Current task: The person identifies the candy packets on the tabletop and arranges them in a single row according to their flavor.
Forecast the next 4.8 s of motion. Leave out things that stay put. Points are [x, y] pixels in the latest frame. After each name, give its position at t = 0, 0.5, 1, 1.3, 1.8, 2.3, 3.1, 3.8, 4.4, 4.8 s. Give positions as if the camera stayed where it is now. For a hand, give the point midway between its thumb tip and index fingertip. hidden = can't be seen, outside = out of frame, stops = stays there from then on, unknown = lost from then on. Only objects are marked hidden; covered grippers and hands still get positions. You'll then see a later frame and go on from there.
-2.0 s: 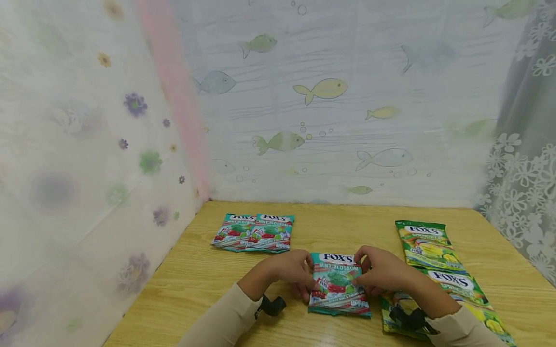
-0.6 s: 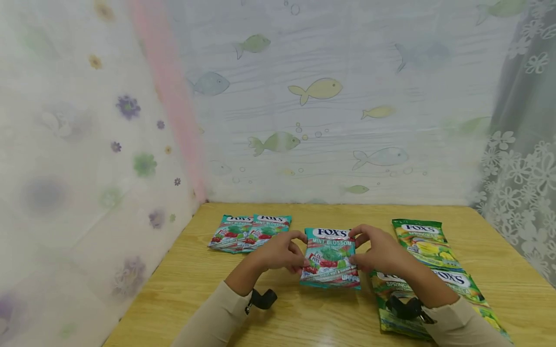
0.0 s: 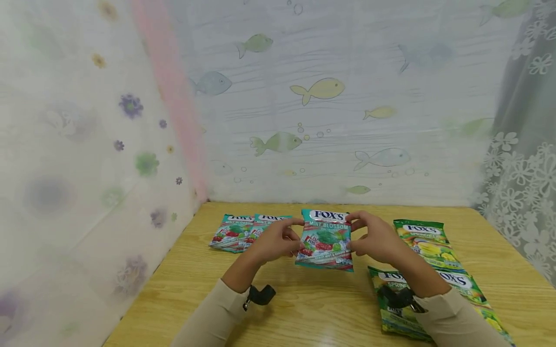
teal Fox's Mint Blossom candy packet: [325, 239] [320, 226] [317, 223] [313, 225] [313, 229] [312, 233] [310, 238] [310, 238] [307, 237] [305, 237]
left hand: [303, 232] [299, 220] [295, 217] [293, 220] [292, 226] [294, 230] [293, 235] [294, 241] [290, 241] [287, 242]
right hand: [342, 232] [339, 217] [334, 214] [329, 219] [327, 224] [326, 227] [326, 230] [324, 232] [319, 234] [316, 236]

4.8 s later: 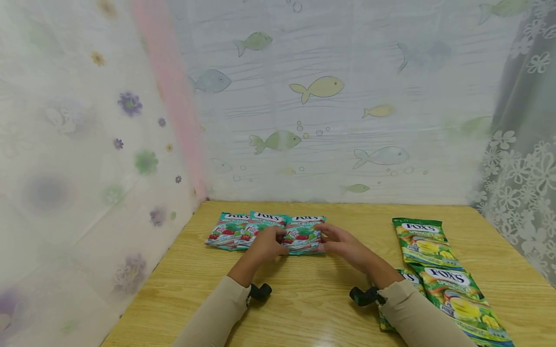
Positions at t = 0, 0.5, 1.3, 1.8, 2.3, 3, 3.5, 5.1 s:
left hand: [287, 241] [286, 242] [287, 240] [287, 240] [296, 237] [326, 232] [356, 225] [393, 244]
right hand: [315, 234] [313, 236] [315, 236] [315, 235] [318, 227] [346, 217] [375, 207] unknown

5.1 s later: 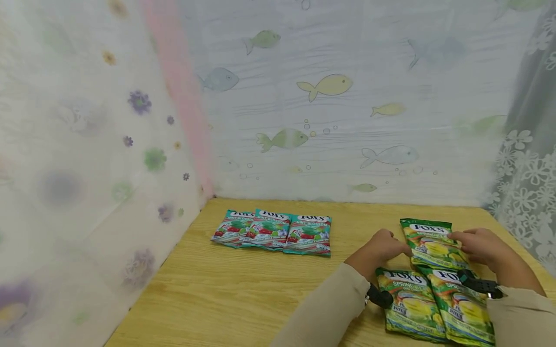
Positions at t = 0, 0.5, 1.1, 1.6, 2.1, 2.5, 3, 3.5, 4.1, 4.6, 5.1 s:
green Fox's Spring Tea candy packet: hidden [433, 244] [434, 243] [432, 242] [427, 238] [422, 230] [410, 226] [399, 223] [383, 223] [374, 223] [366, 226]
left hand: [401, 245] [402, 246] [408, 250] [407, 245] [403, 235] [397, 230] [386, 225] [373, 221] [360, 221] [351, 220] [345, 222]

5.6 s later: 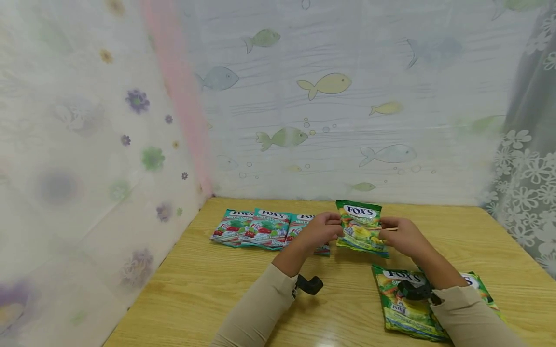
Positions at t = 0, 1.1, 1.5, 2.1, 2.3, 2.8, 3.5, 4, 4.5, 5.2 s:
green Fox's Spring Tea candy packet: [361, 227] [354, 234] stops
left hand: [341, 223] [337, 228] [337, 230] [342, 228] [342, 229] [341, 231] [342, 232] [346, 236] [355, 245] [373, 267]
right hand: [376, 227] [368, 234] [366, 234] [366, 234] [365, 235] [363, 236] [364, 237] [366, 236] [388, 240] [404, 260]

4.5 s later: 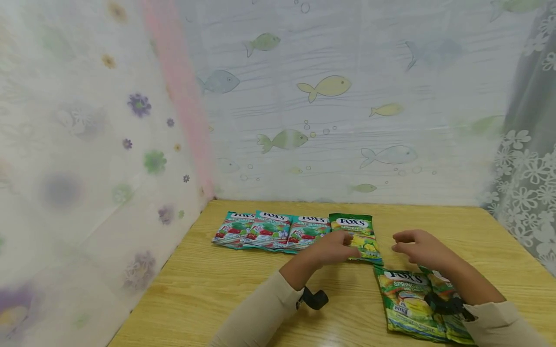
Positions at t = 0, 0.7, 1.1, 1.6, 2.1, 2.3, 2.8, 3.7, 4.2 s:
left hand: [357, 246] [374, 268] [377, 276] [380, 284] [381, 291] [382, 290] [383, 291] [383, 287] [380, 279]
right hand: [389, 241] [405, 261] [409, 267] [415, 271] [420, 275] [419, 276] [415, 277] [415, 273] [416, 267]

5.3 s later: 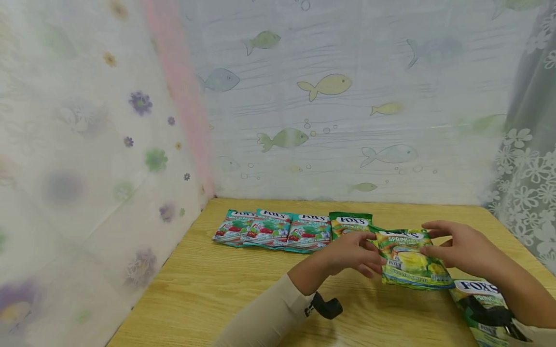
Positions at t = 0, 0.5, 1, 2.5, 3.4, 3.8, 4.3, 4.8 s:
green Fox's Spring Tea candy packet: [411, 257] [409, 245] [406, 236] [402, 241] stops
left hand: [380, 247] [381, 232] [379, 229] [381, 237] [381, 239] stops
right hand: [416, 236] [417, 226] [419, 219] [412, 228] [412, 231] stops

